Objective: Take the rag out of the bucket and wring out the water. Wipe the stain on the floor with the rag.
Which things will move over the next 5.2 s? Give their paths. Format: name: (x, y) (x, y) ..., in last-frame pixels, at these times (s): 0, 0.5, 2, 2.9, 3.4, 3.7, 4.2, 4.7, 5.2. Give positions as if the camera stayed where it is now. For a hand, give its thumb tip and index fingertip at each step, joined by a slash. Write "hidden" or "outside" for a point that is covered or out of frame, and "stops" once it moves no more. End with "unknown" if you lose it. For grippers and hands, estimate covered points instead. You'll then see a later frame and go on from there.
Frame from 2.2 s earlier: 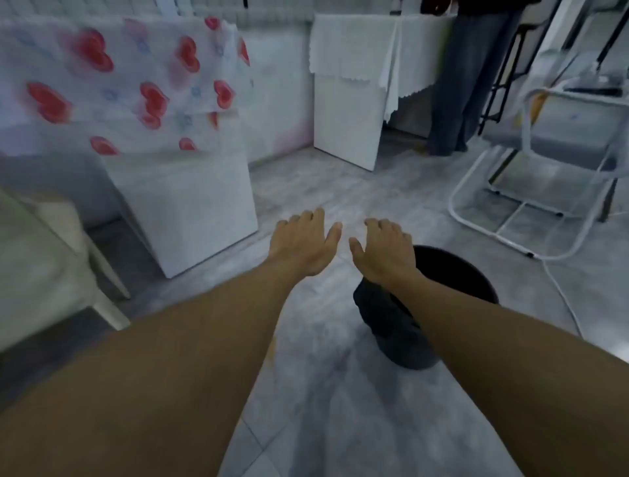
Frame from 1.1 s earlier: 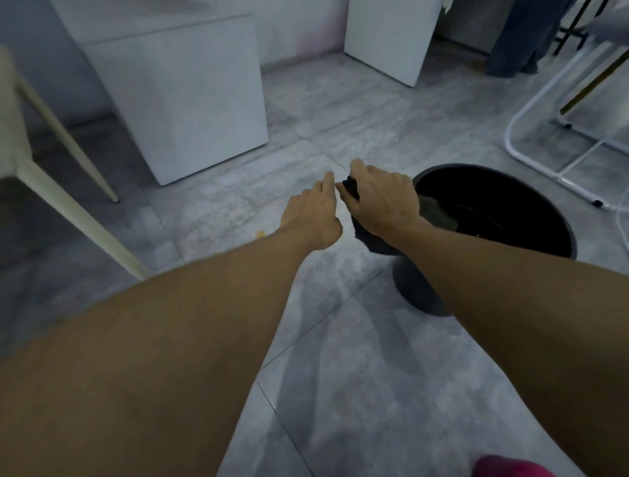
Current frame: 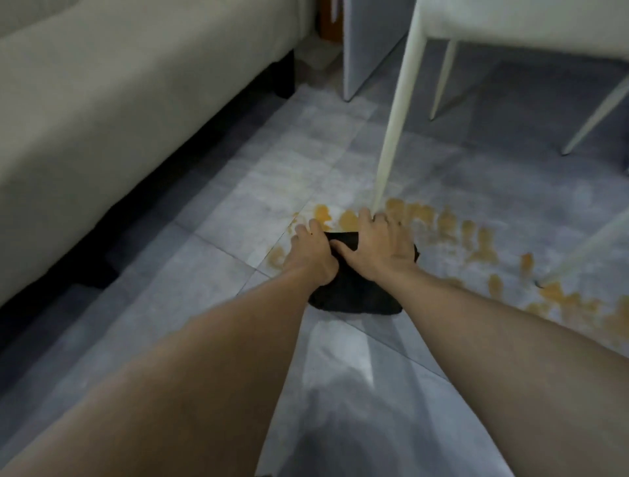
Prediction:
dark cleaning rag: (358, 277) (341, 270) (295, 241) (322, 202) (322, 236) (347, 241) (408, 248) (424, 234) (425, 223)
left hand: (325, 255)/(312, 226) (272, 252)/(264, 237) (250, 234)/(243, 226) (277, 238)/(272, 220) (271, 242)/(268, 222) (298, 245)/(295, 230) (358, 244)/(356, 227) stops
right hand: (331, 240)/(364, 222) (297, 258)/(344, 244) (259, 248)/(273, 226) (287, 206)/(312, 189) (288, 241)/(300, 220) (312, 247)/(329, 225) (374, 249)/(388, 230) (391, 233)/(406, 217) (397, 222)/(405, 208)

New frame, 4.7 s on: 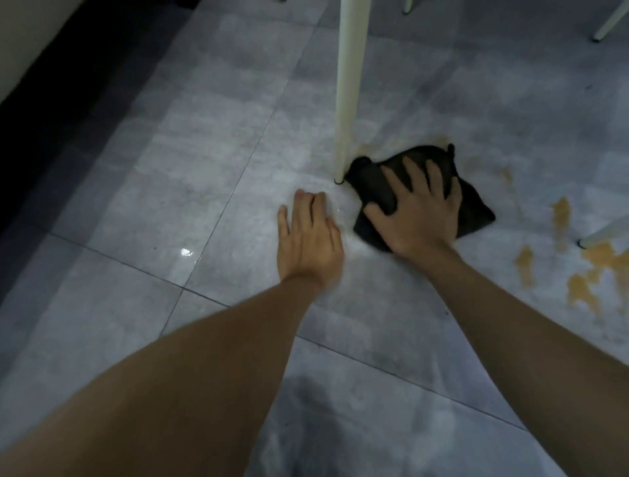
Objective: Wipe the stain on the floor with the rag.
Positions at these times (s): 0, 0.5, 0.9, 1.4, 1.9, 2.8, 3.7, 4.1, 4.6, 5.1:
dark cleaning rag: (417, 195) (418, 178) (417, 209) (415, 239) (489, 267) (444, 131) (450, 233) (516, 300) outside outside
left hand: (328, 221)/(320, 195) (327, 221)/(320, 193) (327, 221)/(319, 194) (326, 223)/(320, 196) (342, 223)/(329, 196) (399, 213)/(389, 187) (388, 209)/(379, 194) (426, 240)/(421, 209) (492, 249)/(481, 222) (549, 247)/(537, 212)
right hand: (371, 201)/(389, 172) (376, 183)/(385, 158) (376, 218)/(383, 185) (370, 252)/(376, 214) (439, 271)/(454, 231) (397, 124)/(420, 102) (406, 238)/(415, 204) (464, 300)/(480, 260) (576, 310)/(604, 280) (626, 212)/outside

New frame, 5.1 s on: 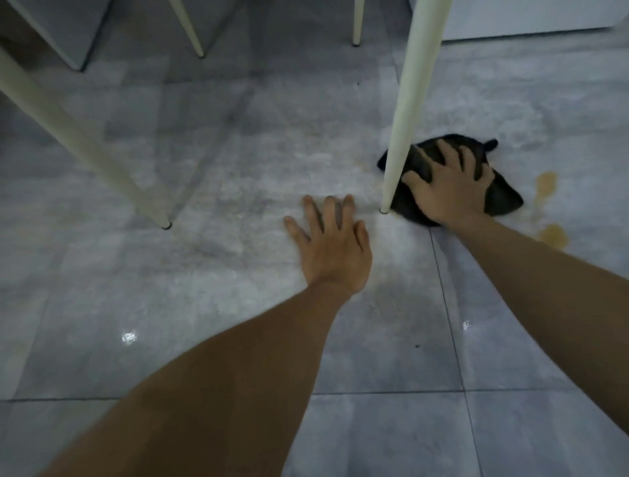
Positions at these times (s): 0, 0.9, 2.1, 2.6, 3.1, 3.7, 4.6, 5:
dark cleaning rag: (447, 179) (438, 180) (545, 190) (531, 188) (545, 233) (540, 276) (454, 258) (428, 288)
left hand: (358, 221)/(344, 195) (359, 221)/(346, 192) (449, 241)/(433, 206) (442, 238)/(434, 203) (438, 234)/(428, 201) (436, 258)/(423, 221) (366, 257)/(342, 224) (343, 259)/(340, 227)
right hand: (405, 172)/(417, 153) (396, 170)/(415, 153) (493, 177)/(514, 160) (482, 179)/(500, 158) (481, 227)/(518, 194) (485, 270)/(507, 235) (414, 262)/(415, 228) (382, 296)/(387, 256)

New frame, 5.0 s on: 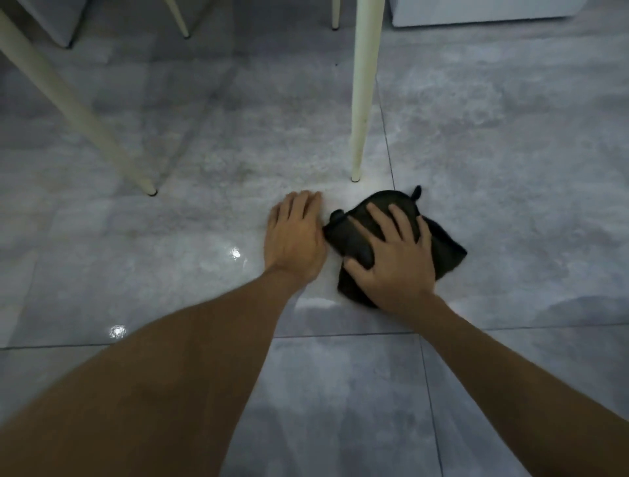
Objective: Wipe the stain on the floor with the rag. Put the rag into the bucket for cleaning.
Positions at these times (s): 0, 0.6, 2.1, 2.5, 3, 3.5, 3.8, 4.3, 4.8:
dark cleaning rag: (391, 246) (314, 188) (225, 268) (393, 285) (503, 315) (488, 313) (593, 309) outside outside
left hand: (316, 221)/(314, 193) (246, 210)/(233, 186) (154, 281)/(148, 247) (321, 270)/(319, 241) (470, 282)/(451, 253) (490, 283)/(473, 270) (599, 266)/(595, 250) outside outside
right hand: (350, 253)/(357, 219) (272, 192)/(287, 163) (172, 294)/(188, 252) (344, 291)/(358, 251) (452, 305)/(470, 269) (507, 282)/(535, 297) outside outside outside

